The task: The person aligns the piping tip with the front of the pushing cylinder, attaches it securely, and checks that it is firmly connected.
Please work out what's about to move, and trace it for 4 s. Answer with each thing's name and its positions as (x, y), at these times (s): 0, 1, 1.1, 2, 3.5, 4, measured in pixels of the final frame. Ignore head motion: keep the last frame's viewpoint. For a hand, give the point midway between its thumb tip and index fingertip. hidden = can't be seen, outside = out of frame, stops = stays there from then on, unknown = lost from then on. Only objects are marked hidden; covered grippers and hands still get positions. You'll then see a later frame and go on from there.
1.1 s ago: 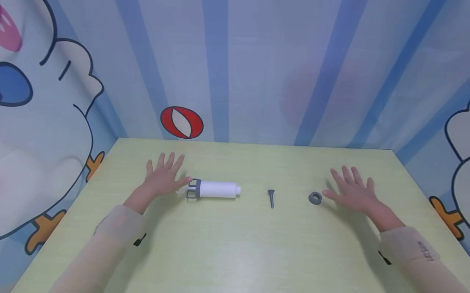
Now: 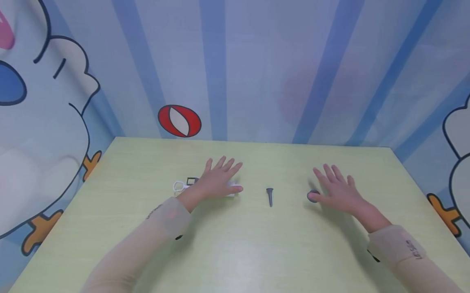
thin gray piping tip: (270, 196) (270, 196) (270, 196) (275, 196) (277, 187) (278, 181)
gray coupler ring: (314, 196) (314, 196) (314, 196) (314, 195) (311, 192) (305, 184)
left hand: (242, 173) (263, 182) (263, 182) (268, 188) (266, 183) (267, 179)
right hand: (306, 178) (300, 183) (299, 183) (302, 189) (303, 188) (297, 181)

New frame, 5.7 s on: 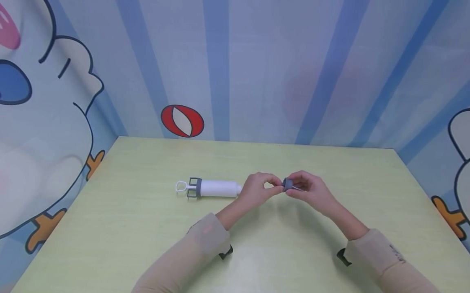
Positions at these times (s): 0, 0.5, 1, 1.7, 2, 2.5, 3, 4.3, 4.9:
white piping syringe cylinder: (213, 188) (213, 188) (213, 188) (213, 188) (213, 188) (213, 188) (213, 188) (222, 187) (230, 188)
thin gray piping tip: (293, 186) (292, 187) (292, 190) (291, 191) (293, 190) (294, 189) (294, 189) (290, 188) (279, 188)
gray coupler ring: (288, 184) (286, 186) (284, 190) (282, 191) (284, 190) (285, 189) (285, 188) (282, 188) (271, 188)
left hand: (279, 184) (280, 186) (278, 188) (276, 190) (273, 187) (255, 181) (240, 179) (235, 186) (243, 188)
right hand: (283, 182) (280, 184) (278, 187) (277, 188) (278, 188) (279, 186) (279, 186) (276, 185) (265, 186)

